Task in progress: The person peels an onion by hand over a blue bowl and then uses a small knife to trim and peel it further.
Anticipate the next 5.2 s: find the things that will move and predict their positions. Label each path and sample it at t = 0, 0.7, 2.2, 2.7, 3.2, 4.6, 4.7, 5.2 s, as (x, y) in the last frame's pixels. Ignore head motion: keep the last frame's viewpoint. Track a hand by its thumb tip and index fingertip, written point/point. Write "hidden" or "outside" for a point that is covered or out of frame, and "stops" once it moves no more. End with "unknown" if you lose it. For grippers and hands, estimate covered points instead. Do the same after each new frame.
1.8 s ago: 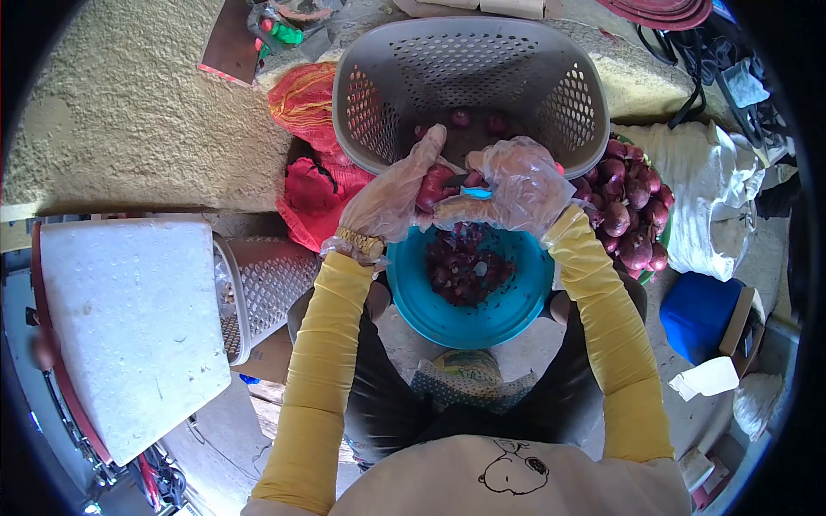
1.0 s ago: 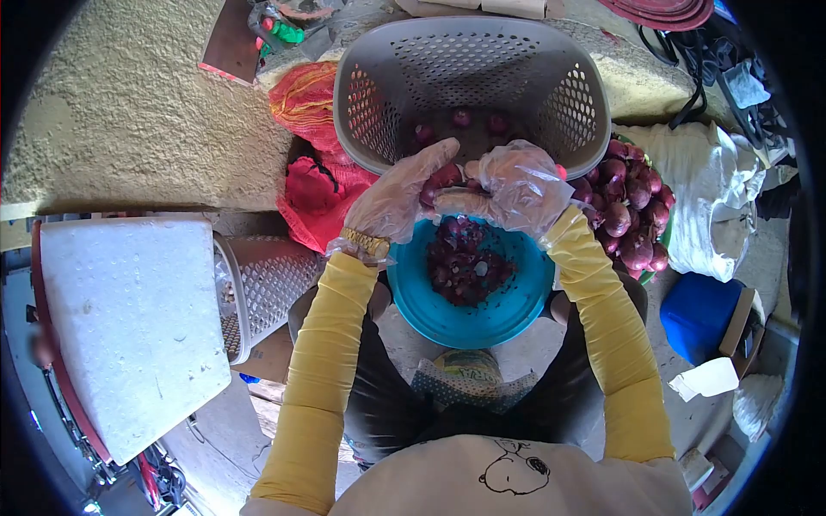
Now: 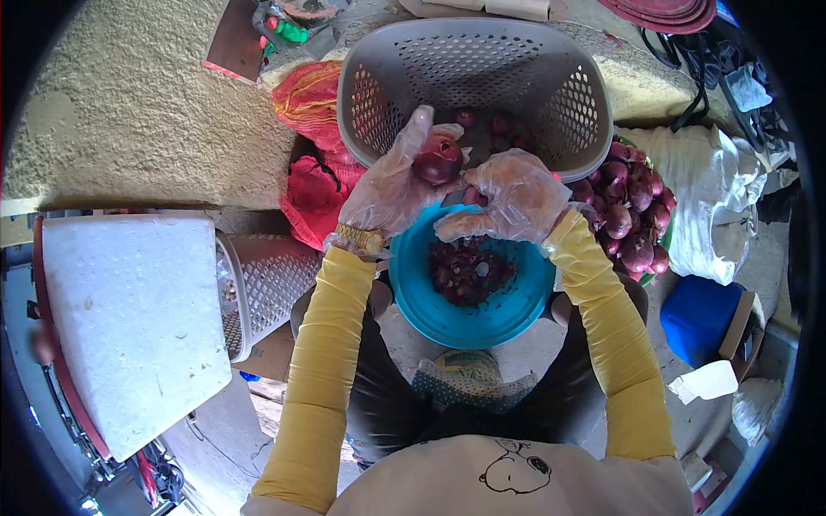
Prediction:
red onion: (438, 159) (425, 148) (447, 167) (447, 167) (436, 160) (443, 166) stops
small knife: (467, 201) (475, 185) (477, 166) (478, 169) (474, 183) (474, 170) stops
left hand: (417, 118)/(456, 130) (405, 119)/(436, 121) (438, 133)/(470, 135) (437, 137)/(467, 137) (419, 127)/(453, 133) (429, 134)/(464, 141) stops
right hand: (452, 239)/(477, 194) (456, 213)/(490, 170) (458, 195)/(479, 171) (457, 190)/(484, 179) (450, 215)/(478, 171) (451, 202)/(480, 168) stops

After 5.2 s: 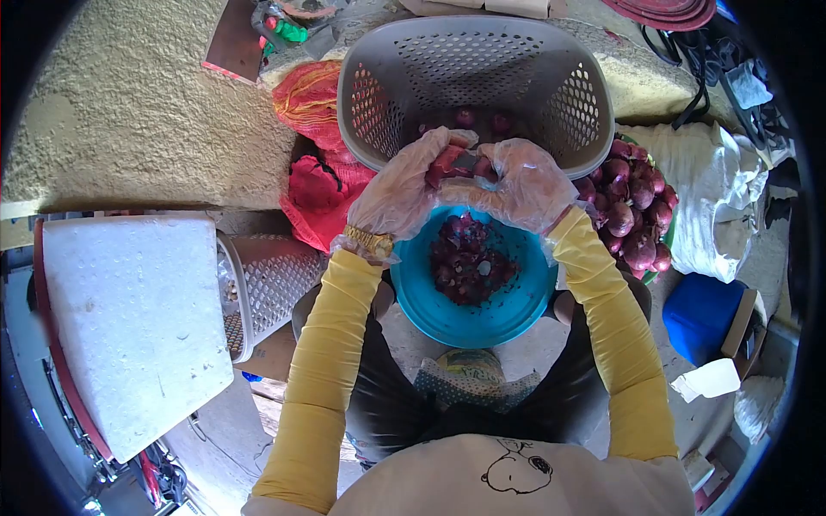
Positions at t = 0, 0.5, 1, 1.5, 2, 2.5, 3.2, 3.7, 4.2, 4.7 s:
small knife: (475, 169) (477, 170) (473, 206) (476, 176) (471, 180) (472, 183) (469, 202) (468, 225) (482, 185) (480, 184)
left hand: (436, 132)/(470, 142) (432, 139)/(468, 153) (415, 125)/(449, 137) (426, 128)/(457, 148) (442, 136)/(468, 159) (440, 138)/(472, 159) (424, 130)/(456, 150) (421, 132)/(445, 144) (444, 135)/(461, 160) (448, 141)/(463, 164)
right hand: (455, 199)/(476, 168) (453, 190)/(478, 172) (446, 229)/(470, 194) (452, 211)/(487, 170) (451, 210)/(463, 160) (452, 210)/(481, 170) (448, 225)/(471, 185) (451, 251)/(481, 214) (464, 210)/(483, 162) (468, 209)/(481, 158)

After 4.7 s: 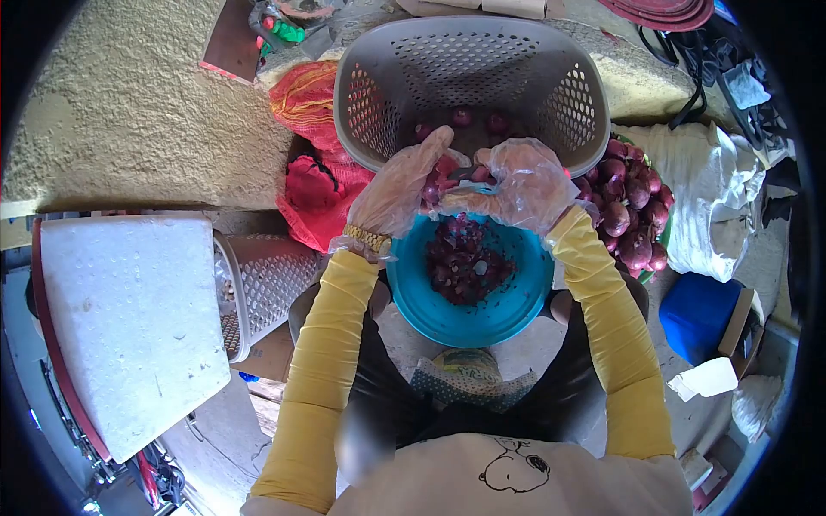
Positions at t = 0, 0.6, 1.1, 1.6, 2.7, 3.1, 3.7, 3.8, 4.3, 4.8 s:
red onion: (440, 178) (436, 175) (434, 174) (435, 175) (427, 159) (435, 160) (423, 158) (428, 160) (437, 165) (439, 167)
small knife: (475, 183) (473, 197) (480, 182) (476, 179) (468, 202) (480, 178) (472, 215) (470, 216) (476, 178) (474, 179)
left hand: (443, 140)/(458, 163) (427, 123)/(456, 159) (430, 123)/(457, 161) (431, 125)/(457, 164) (404, 120)/(437, 131) (411, 120)/(445, 134) (402, 118)/(433, 125) (406, 119)/(438, 129) (426, 122)/(457, 132) (428, 124)/(459, 141)
right hand: (463, 209)/(477, 158) (461, 214)/(479, 179) (459, 198)/(483, 160) (457, 197)/(482, 169) (450, 234)/(470, 185) (449, 204)/(485, 166) (446, 245)/(481, 211) (449, 249)/(481, 209) (448, 209)/(484, 166) (452, 199)/(467, 156)

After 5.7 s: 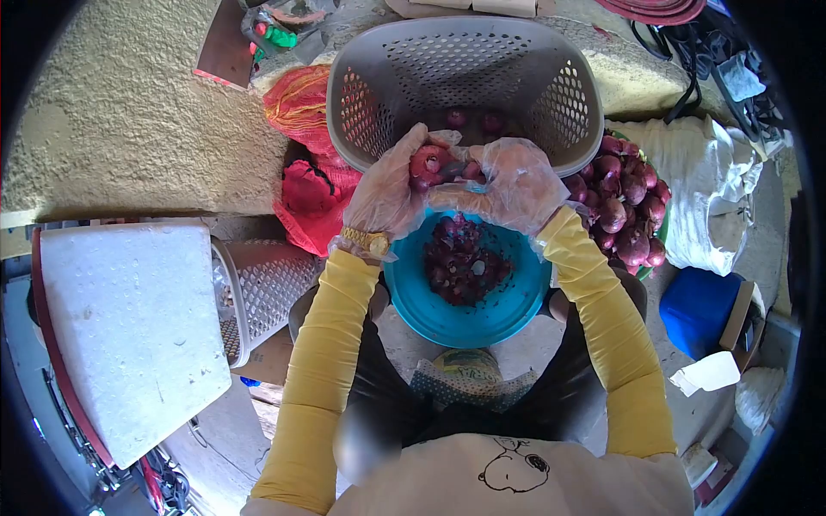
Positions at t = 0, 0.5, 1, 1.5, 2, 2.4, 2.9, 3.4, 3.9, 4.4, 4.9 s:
red onion: (431, 168) (432, 165) (428, 164) (431, 166) (433, 165) (434, 162) (438, 173) (436, 173) (422, 157) (434, 165) (416, 152)
small knife: (466, 181) (468, 177) (468, 175) (467, 176) (466, 176) (469, 171) (470, 186) (468, 202) (469, 217) (475, 184) (465, 222)
left hand: (415, 126)/(447, 141) (419, 127)/(449, 137) (413, 127)/(441, 135) (420, 127)/(448, 136) (417, 127)/(448, 136) (413, 125)/(444, 133) (425, 136)/(454, 145) (420, 136)/(446, 144) (400, 120)/(437, 129) (412, 124)/(449, 140) (391, 114)/(427, 127)
right hand: (441, 209)/(455, 155) (442, 196)/(460, 158) (442, 201)/(468, 154) (443, 202)/(460, 157) (441, 198)/(471, 157) (440, 188)/(476, 178) (444, 205)/(464, 174) (451, 221)/(471, 188) (454, 250)/(478, 204) (447, 200)/(470, 161) (443, 247)/(468, 218)

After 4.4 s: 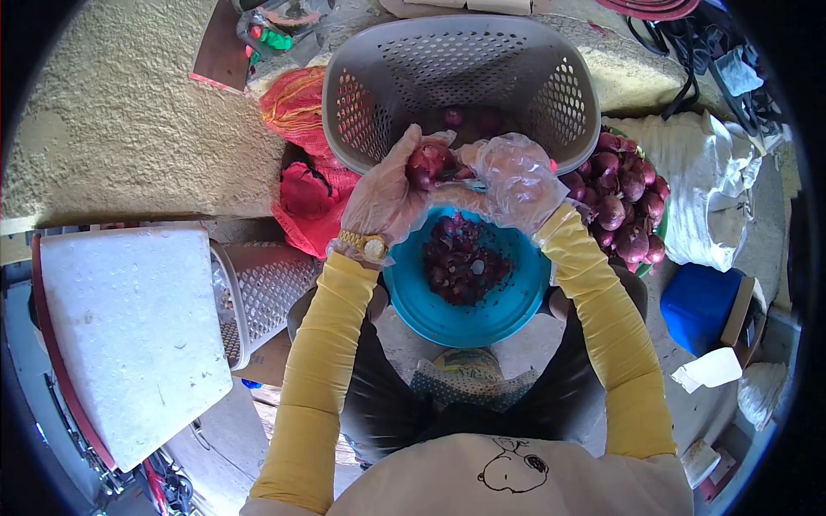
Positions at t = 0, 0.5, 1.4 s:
red onion: (430, 165) (411, 153) (413, 156)
small knife: (471, 183) (461, 221) (462, 171)
left hand: (406, 124)/(444, 139) (385, 115)/(422, 127) (391, 124)/(420, 125)
right hand: (442, 200)/(465, 160) (439, 247)/(464, 217) (429, 203)/(455, 164)

